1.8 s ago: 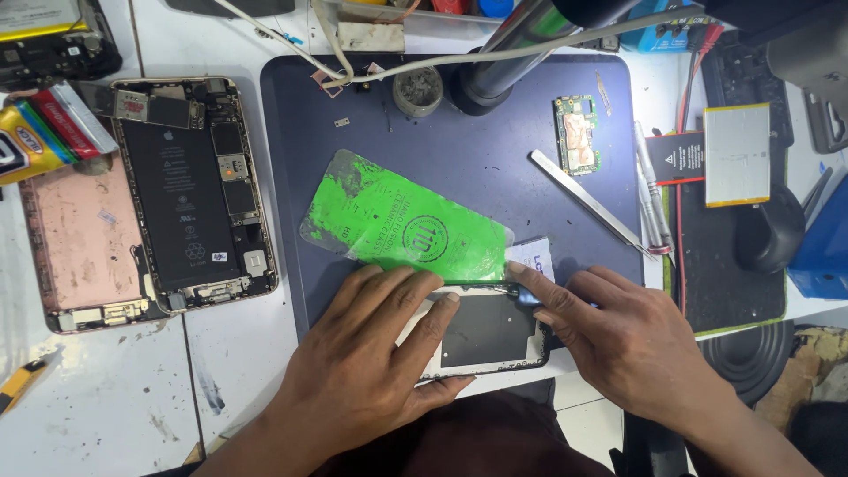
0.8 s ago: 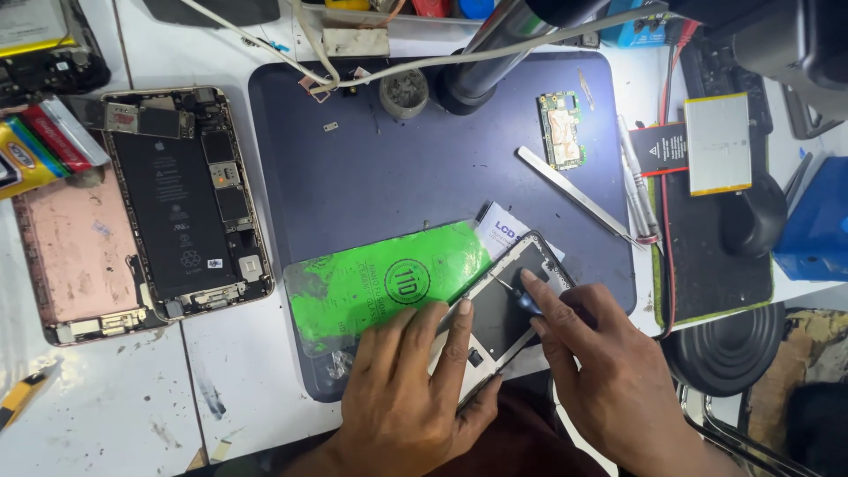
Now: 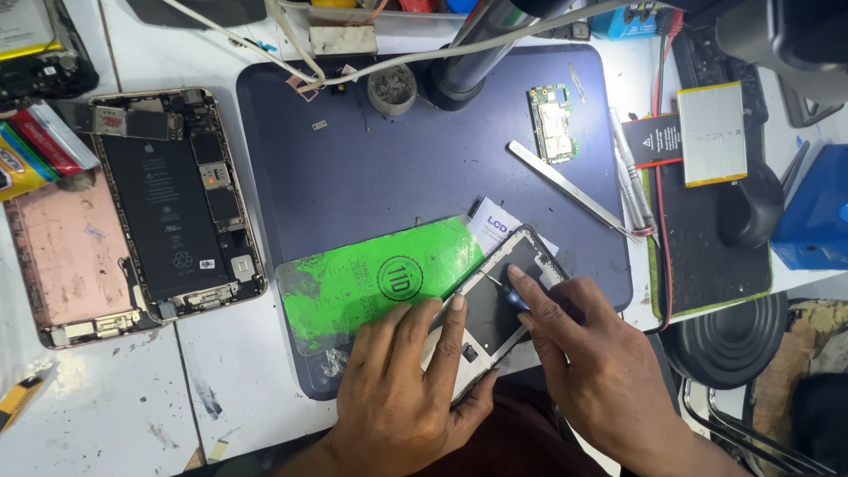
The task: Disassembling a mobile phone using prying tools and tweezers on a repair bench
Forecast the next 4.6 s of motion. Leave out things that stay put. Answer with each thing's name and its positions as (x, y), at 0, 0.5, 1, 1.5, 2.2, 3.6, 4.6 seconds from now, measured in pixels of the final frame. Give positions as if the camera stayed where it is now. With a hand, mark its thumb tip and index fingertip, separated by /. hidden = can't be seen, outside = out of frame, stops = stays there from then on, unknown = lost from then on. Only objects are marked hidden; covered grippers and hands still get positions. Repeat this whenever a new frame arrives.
blue pen-shaped rotary tool: (522, 303) (521, 304) (522, 305) (519, 305) (511, 307) (630, 289) (553, 268)
right hand: (533, 324)/(516, 271) (535, 327)/(518, 272) (531, 324)/(514, 271) (529, 327)/(512, 274) (526, 331)/(506, 279) (633, 300)/(627, 324) (555, 289)/(549, 230)

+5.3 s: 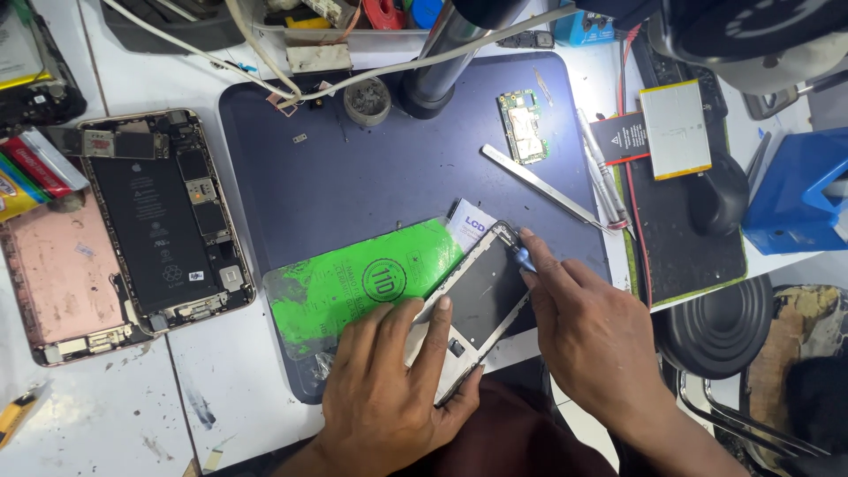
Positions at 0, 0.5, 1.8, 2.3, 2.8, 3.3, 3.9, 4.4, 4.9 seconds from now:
white and black phone midframe: (458, 314) (456, 317) (410, 314) stops
blue pen-shaped rotary tool: (527, 262) (529, 262) (586, 267) (581, 260) stops
left hand: (481, 362)/(446, 300) (481, 364)/(444, 303) (433, 361)/(419, 289) stops
right hand: (529, 282)/(523, 229) (531, 284)/(524, 230) (536, 276)/(509, 237) (538, 265)/(503, 237) stops

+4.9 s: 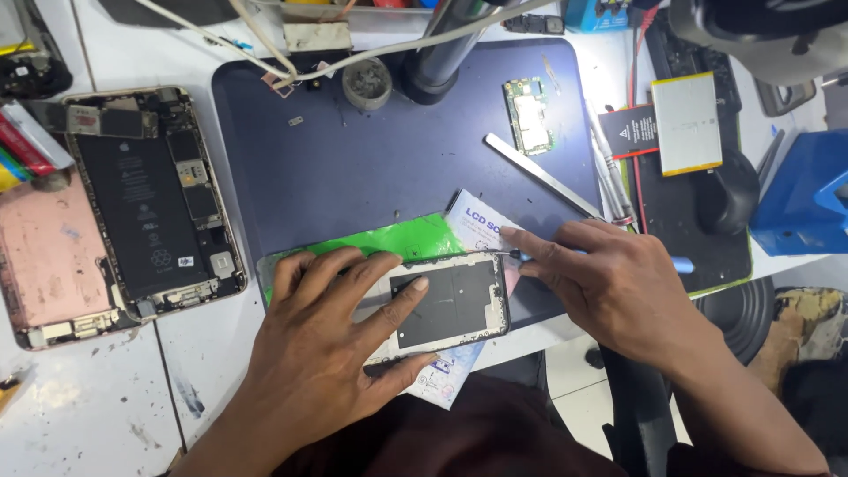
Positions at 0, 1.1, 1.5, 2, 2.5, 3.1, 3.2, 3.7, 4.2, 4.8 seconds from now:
blue pen-shaped rotary tool: (584, 256) (587, 258) (604, 264) (582, 258) (584, 259) (583, 277) (585, 274) (580, 262) (570, 263) (569, 258)
right hand: (542, 264)/(507, 232) (539, 267)/(508, 232) (540, 275)/(524, 234) (526, 272)/(513, 230) (528, 274)/(514, 231) (528, 283)/(518, 237) (528, 283)/(517, 236) (516, 279)/(505, 231) (513, 276)/(496, 233) (515, 268)/(494, 234)

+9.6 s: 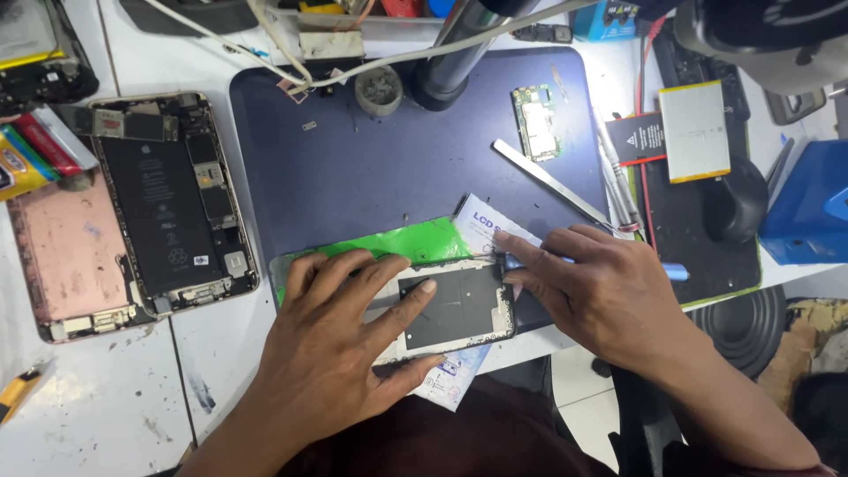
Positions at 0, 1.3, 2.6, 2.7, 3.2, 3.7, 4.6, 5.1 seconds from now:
white and black phone midframe: (417, 310) (417, 312) (418, 314) (417, 313) (418, 315) (431, 317) (447, 302) (441, 305)
blue pen-shaped rotary tool: (572, 262) (573, 267) (572, 267) (573, 265) (571, 262) (551, 274) (561, 259) (574, 283)
green 11D screen protector: (378, 249) (378, 249) (378, 249) (378, 249) (378, 249) (395, 255) (411, 250) (411, 250)
left hand: (442, 356)/(428, 288) (441, 356)/(427, 288) (443, 358)/(428, 290) (442, 358)/(428, 289) (442, 359)/(429, 291) (440, 364)/(437, 267) (416, 306)/(381, 268) (418, 295)/(396, 263)
right hand: (515, 276)/(499, 238) (517, 281)/(499, 240) (514, 280)/(500, 238) (514, 279)/(500, 238) (516, 277)/(497, 239) (508, 293)/(509, 273) (523, 277)/(521, 257) (518, 288)/(507, 248)

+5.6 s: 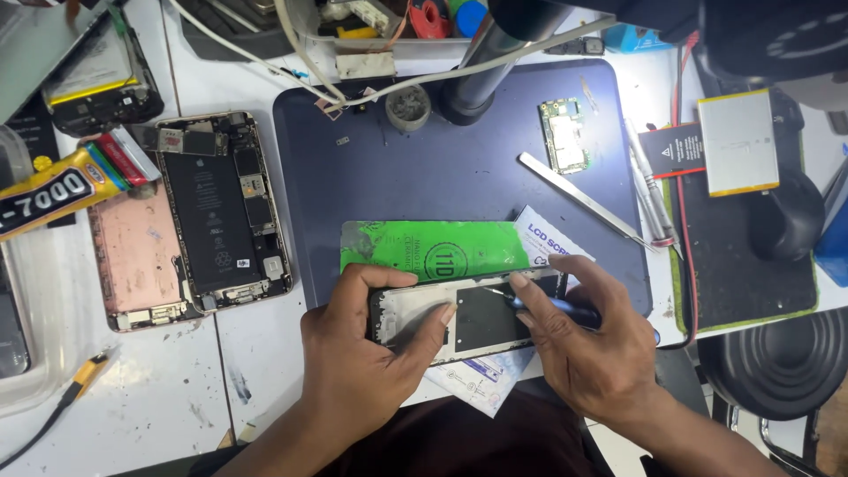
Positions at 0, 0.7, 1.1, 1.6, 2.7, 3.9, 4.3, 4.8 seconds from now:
blue pen-shaped rotary tool: (576, 313) (573, 312) (573, 312) (576, 307) (717, 204) (674, 201) stops
LCD screen paper card: (510, 309) (510, 309) (510, 309) (510, 309) (510, 309) (512, 284) stops
silver metal tweezers: (580, 197) (580, 197) (580, 197) (580, 197) (580, 197) (678, 242) (572, 304) (544, 278)
left hand: (447, 308)/(407, 287) (448, 313)/(406, 292) (446, 313)/(405, 292) (446, 313)/(407, 292) (452, 315)/(393, 270) (483, 354)/(432, 270) (477, 356)/(434, 271) (476, 354)/(440, 270)
right hand: (530, 306)/(520, 278) (522, 304)/(512, 272) (523, 307)/(512, 275) (521, 303)/(509, 272) (724, 218)/(719, 206) (709, 251)/(770, 259) (558, 309)/(530, 282) (529, 289)/(495, 262)

